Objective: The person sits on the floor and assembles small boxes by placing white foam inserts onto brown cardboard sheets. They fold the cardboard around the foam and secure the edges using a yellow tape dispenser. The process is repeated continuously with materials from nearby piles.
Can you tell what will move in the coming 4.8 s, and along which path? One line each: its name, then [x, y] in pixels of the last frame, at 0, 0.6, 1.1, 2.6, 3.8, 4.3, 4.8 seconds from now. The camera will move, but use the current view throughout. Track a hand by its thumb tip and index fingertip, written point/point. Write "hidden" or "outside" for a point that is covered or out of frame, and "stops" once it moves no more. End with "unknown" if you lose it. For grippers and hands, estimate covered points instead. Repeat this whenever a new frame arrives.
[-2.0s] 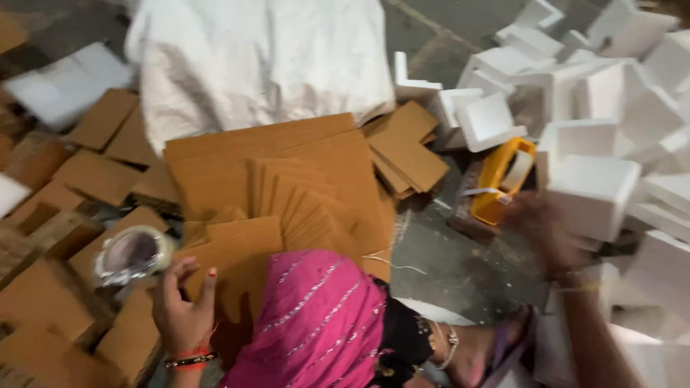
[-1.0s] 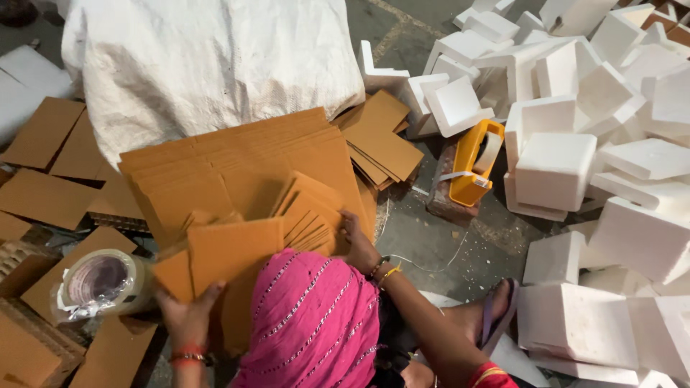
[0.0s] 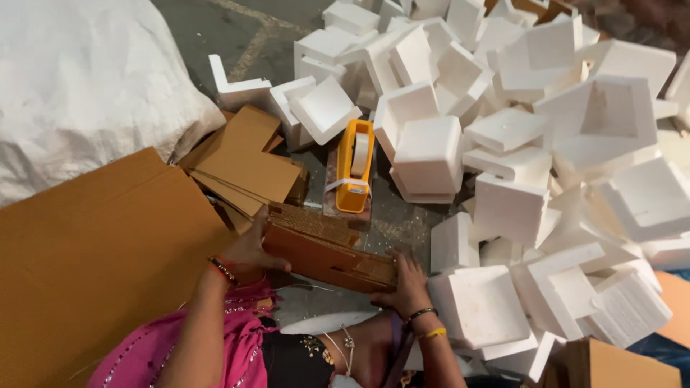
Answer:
stack of L-shaped cardboard pieces: [327, 253] [334, 245] [344, 246] [345, 263] [358, 255] [336, 247] [331, 241]
white foam corner: [482, 305] [482, 305] [482, 305] [482, 305] [489, 310] [379, 286] [363, 272]
white foam corner: hidden hidden hidden hidden hidden [453, 271] [432, 283]
left hand: [288, 269]/[276, 210] [298, 257]/[293, 223] [312, 274]/[306, 212] [334, 277]/[314, 291] [313, 241]/[294, 216] [311, 245]/[296, 224] [317, 239]/[312, 209]
right hand: [376, 303]/[391, 249] [399, 267]/[406, 239] [388, 285]/[396, 238] [445, 314]/[485, 261] [487, 325]/[495, 277] [417, 298]/[432, 255] [380, 260]/[387, 224]

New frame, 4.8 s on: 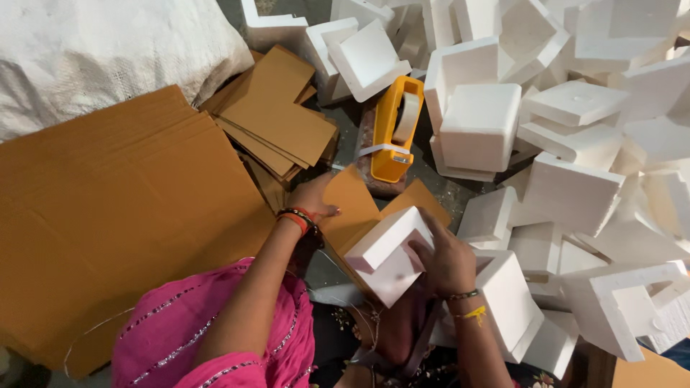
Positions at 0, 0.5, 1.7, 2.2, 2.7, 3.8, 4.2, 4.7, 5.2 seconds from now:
stack of L-shaped cardboard pieces: [356, 216] [421, 236] stops
white foam corner: [390, 255] [385, 265] [377, 268] [396, 217] [394, 232] [387, 268] [364, 227] [370, 218] [376, 204]
L-shaped cardboard piece: [275, 108] [275, 108] [301, 141] [377, 250] [384, 273] [381, 298] [360, 266] [368, 254] [372, 238]
left hand: [341, 211]/[338, 178] [382, 240]/[388, 208] [379, 240]/[383, 217] [380, 236]/[385, 210] [380, 222]/[381, 204] [355, 267]/[358, 227] [373, 231]/[375, 208] [370, 217]/[371, 195] [354, 210]/[378, 186]
right hand: [410, 246]/[424, 208] [363, 183]/[366, 142] [293, 190]/[302, 135] [404, 296]/[374, 250] [384, 305]/[379, 273] [425, 283]/[419, 271] [402, 211]/[389, 216] [402, 222]/[400, 236] [404, 184]/[387, 184]

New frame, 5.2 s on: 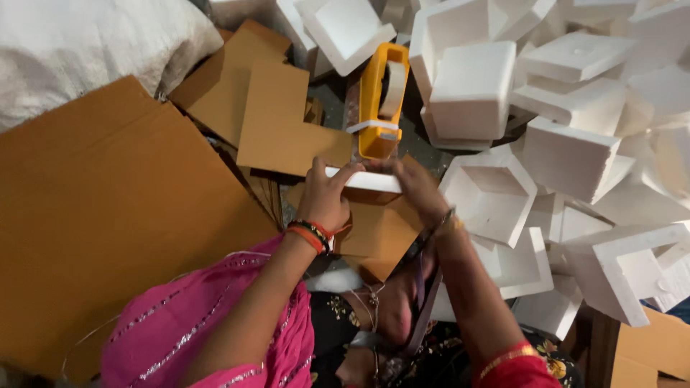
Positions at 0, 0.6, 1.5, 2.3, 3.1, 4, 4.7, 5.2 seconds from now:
white foam corner: [361, 189] [393, 277] [355, 209] [356, 192] [373, 233] [353, 191] [362, 198] [395, 278]
L-shaped cardboard piece: [361, 224] [357, 233] [351, 247] [356, 227] hidden [351, 231] [361, 236] hidden
L-shaped cardboard piece: hidden [391, 240] hidden hidden [368, 202] hidden hidden [393, 243]
left hand: [339, 197]/[361, 169] [376, 273]/[403, 269] [361, 208]/[361, 188] [353, 191]/[370, 171] [348, 239]/[368, 231] [345, 193]/[356, 166] [347, 202]/[367, 177] [383, 285]/[410, 281]
right hand: [389, 163]/[373, 164] [411, 235]/[404, 216] [401, 136]/[389, 136] [371, 166]/[365, 155] [419, 234]/[404, 218] [382, 158]/[389, 182] [377, 155]/[378, 163] [406, 231]/[409, 210]

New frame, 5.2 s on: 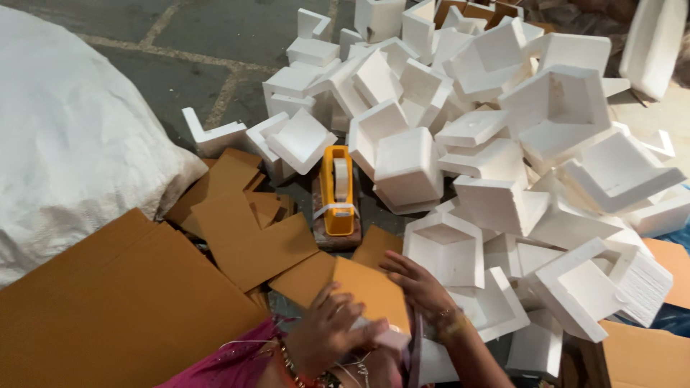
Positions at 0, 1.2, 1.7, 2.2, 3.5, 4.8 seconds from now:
white foam corner: [377, 325] [362, 296] [365, 289] [363, 287] hidden hidden
white foam corner: [444, 250] [444, 250] [444, 250] [444, 250] [444, 250] [361, 312]
L-shaped cardboard piece: [370, 293] [363, 284] [365, 277] [365, 279] hidden hidden
left hand: [361, 328]/[382, 318] [344, 258]/[338, 245] [335, 252]/[338, 242] [354, 260]/[339, 239] [306, 292]/[280, 265] [348, 292]/[342, 262]
right hand: [384, 284]/[382, 265] [356, 260]/[374, 239] [352, 257]/[369, 224] [340, 228]/[350, 231] [478, 210]/[482, 187] [291, 266]/[279, 232]

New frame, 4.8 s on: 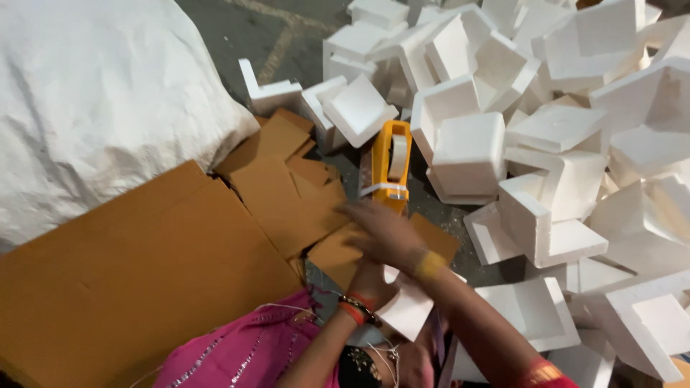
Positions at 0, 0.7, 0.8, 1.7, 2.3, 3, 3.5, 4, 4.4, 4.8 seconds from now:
L-shaped cardboard piece: [289, 210] [409, 229] [407, 287] [413, 306] [402, 332] [380, 280] [377, 281] [379, 274] [383, 270] [388, 265]
white foam corner: [410, 302] [411, 308] [390, 322] [431, 274] [409, 301] [380, 246] [376, 245] [381, 242] [402, 300] [392, 229]
L-shaped cardboard piece: hidden hidden hidden [436, 246] [440, 255] hidden hidden hidden [402, 271] [367, 209]
left hand: [399, 279]/[396, 248] [402, 281]/[401, 253] [400, 275]/[400, 257] [414, 272]/[397, 247] [372, 311]/[370, 266] [378, 244]/[374, 227] [375, 249]/[373, 225] [359, 246]/[375, 221] [380, 295]/[406, 289] [340, 246]/[348, 225]
right hand: [349, 244]/[342, 208] [425, 292]/[411, 219] [452, 306]/[403, 265] [409, 341]/[398, 302] [487, 267]/[460, 263] [406, 180]/[405, 192] [391, 252]/[397, 260] [395, 209]/[398, 218] [420, 270]/[419, 253] [421, 258]/[427, 252]

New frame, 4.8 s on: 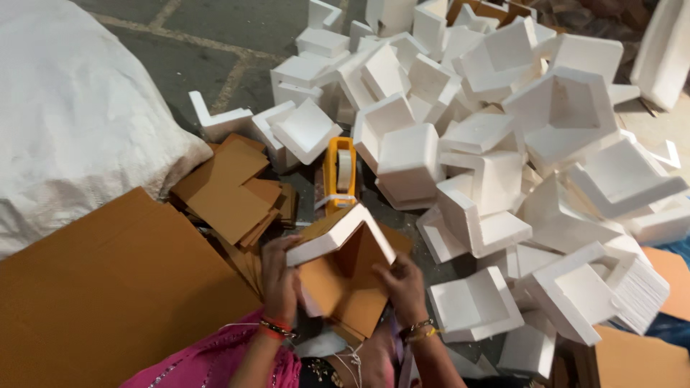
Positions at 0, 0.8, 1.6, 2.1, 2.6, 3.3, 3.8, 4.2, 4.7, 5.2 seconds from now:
L-shaped cardboard piece: [343, 275] [334, 289] [337, 295] [345, 291] [333, 294] [340, 292] [341, 298] [406, 358] hidden hidden
white foam corner: [343, 239] [333, 253] [342, 260] [341, 262] [337, 257] [344, 254] [347, 263] [413, 329] [363, 310] [362, 292]
L-shaped cardboard piece: [321, 224] hidden hidden [320, 245] hidden hidden hidden [411, 298] [366, 296] [366, 279]
left hand: [295, 261]/[301, 240] [334, 253]/[337, 237] [333, 266]/[349, 247] [324, 283]/[326, 262] [339, 260]/[339, 239] [340, 262]/[340, 239] [333, 271]/[347, 250] [386, 331]/[398, 311] [342, 271]/[334, 254] [344, 250]/[341, 240]
right hand: [377, 266]/[384, 259] [354, 249]/[359, 265] [356, 242]/[355, 246] [378, 283]/[373, 266] [362, 226]/[357, 221] [348, 268]/[360, 265] [357, 244]/[349, 244] [431, 298]/[420, 275] [369, 217]/[373, 213] [354, 259]/[369, 248]

